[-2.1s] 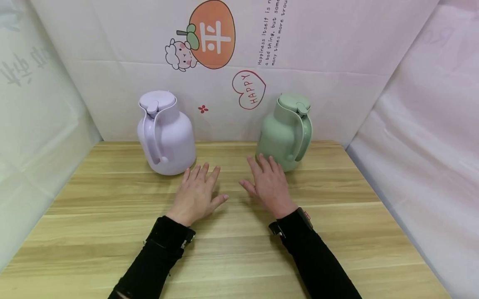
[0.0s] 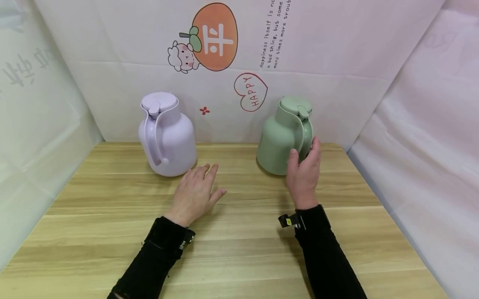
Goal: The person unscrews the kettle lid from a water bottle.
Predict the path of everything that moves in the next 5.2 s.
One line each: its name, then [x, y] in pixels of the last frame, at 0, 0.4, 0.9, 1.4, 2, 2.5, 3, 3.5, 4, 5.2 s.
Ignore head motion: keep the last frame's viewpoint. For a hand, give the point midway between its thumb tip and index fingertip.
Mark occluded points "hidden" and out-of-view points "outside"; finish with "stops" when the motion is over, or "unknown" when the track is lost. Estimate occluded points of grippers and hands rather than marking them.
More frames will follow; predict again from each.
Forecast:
green kettle: [284, 140] [285, 141] [284, 142] [284, 146] [278, 148] [270, 151] [265, 152] [262, 153] [256, 155] [253, 158]
green kettle lid: [296, 105] [296, 107] [296, 109] [296, 112] [289, 114] [279, 117] [272, 118] [268, 118] [260, 120] [255, 122]
right hand: [308, 142] [299, 142] [296, 143] [292, 148] [282, 153] [274, 157] [269, 158] [266, 158] [261, 160] [255, 163]

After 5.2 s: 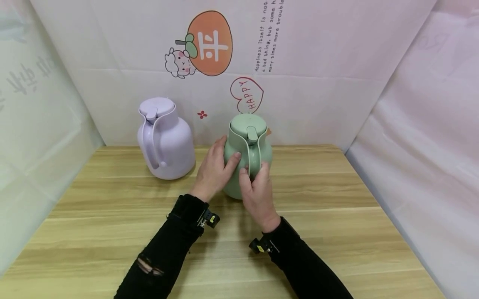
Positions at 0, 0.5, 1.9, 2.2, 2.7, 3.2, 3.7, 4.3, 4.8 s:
green kettle: [248, 160] [247, 161] [241, 167] [240, 168] [238, 171] stops
green kettle lid: [249, 125] [248, 127] [241, 132] [239, 133] [238, 136] stops
left hand: [237, 143] [236, 144] [229, 151] [228, 153] [227, 154] [228, 154] [223, 127] [255, 130] [258, 140]
right hand: [250, 165] [250, 167] [243, 176] [241, 176] [240, 182] stops

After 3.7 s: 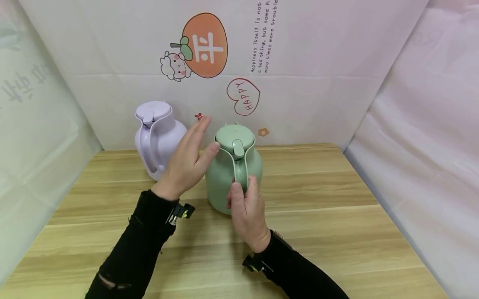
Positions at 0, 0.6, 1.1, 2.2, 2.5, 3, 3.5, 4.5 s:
left hand: [219, 129] [251, 131] [254, 141] [253, 143] [254, 143] [256, 141] [258, 140] [254, 138]

